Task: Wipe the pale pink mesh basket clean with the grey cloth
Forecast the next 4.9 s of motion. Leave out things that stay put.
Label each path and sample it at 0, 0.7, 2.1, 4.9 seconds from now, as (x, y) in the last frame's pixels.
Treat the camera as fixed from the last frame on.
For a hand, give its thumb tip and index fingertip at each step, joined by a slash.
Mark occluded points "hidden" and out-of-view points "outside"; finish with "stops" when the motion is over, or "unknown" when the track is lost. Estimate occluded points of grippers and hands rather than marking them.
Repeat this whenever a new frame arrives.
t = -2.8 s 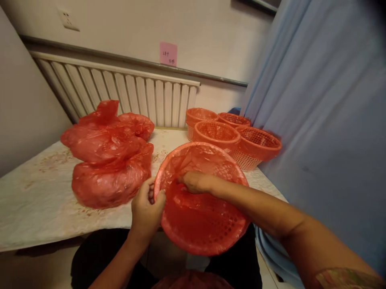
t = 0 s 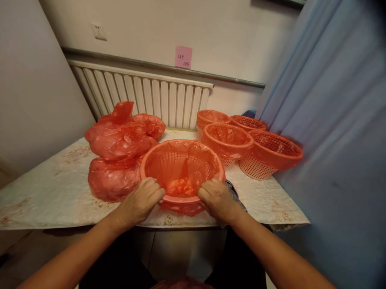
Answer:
right hand: (195, 197)/(201, 199) (193, 201)/(196, 194) (181, 202)/(186, 196) (198, 199)/(195, 191)

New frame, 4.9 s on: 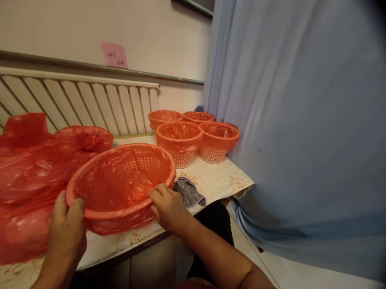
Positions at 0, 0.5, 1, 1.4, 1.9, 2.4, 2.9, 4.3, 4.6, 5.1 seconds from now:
pale pink mesh basket: (122, 187) (163, 171) (235, 170) (229, 171) (224, 168) (220, 167) stops
red plastic liner bag: (122, 183) (162, 165) (237, 165) (231, 166) (225, 163) (222, 162) stops
right hand: (153, 206)/(148, 199) (200, 192)/(194, 190) (248, 190)/(248, 187) (239, 182)/(240, 181) (234, 180)/(234, 179) (231, 178)/(231, 177) (229, 177)/(230, 176) (225, 187)/(229, 175) (196, 201)/(195, 192) (156, 204)/(156, 182)

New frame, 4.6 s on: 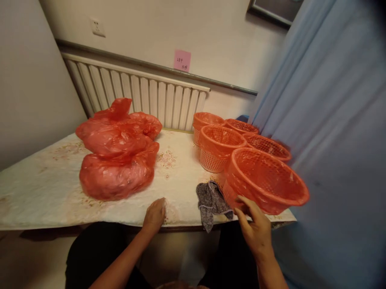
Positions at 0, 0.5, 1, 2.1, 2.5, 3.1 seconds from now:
left hand: (163, 206)/(164, 199) (163, 199)/(155, 179) (159, 198)/(156, 177) (161, 199)/(158, 176) (162, 198)/(159, 176) (164, 199)/(162, 177)
right hand: (238, 208)/(237, 198) (193, 195)/(199, 175) (192, 193)/(194, 172) (193, 195)/(196, 175) stops

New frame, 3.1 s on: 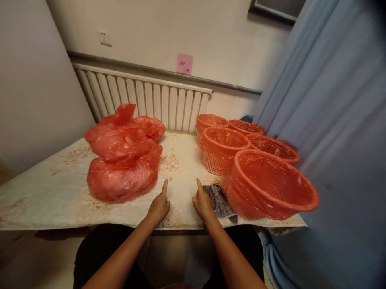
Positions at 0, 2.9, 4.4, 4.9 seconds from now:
pale pink mesh basket: (268, 186) (187, 174) (188, 177) (187, 178)
red plastic liner bag: (273, 181) (188, 168) stops
left hand: (167, 202)/(164, 180) (156, 176)/(158, 176) (178, 187)/(182, 179) (146, 163)/(147, 156)
right hand: (196, 199)/(198, 179) (224, 175)/(222, 174) (227, 173)/(230, 171) (229, 155)/(230, 158)

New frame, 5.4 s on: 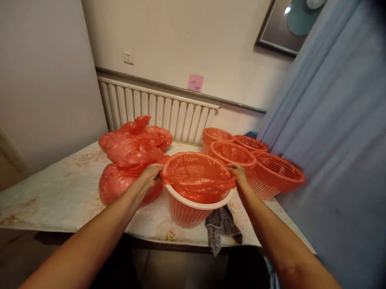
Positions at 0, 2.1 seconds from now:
red plastic liner bag: (198, 177) (183, 154)
left hand: (167, 168)/(167, 164) (168, 158)/(165, 144)
right hand: (228, 166)/(228, 165) (195, 153)/(194, 147)

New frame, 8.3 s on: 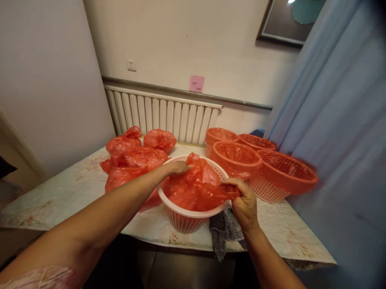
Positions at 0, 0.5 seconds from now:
right hand: (231, 190)/(223, 184) (250, 227)/(241, 221)

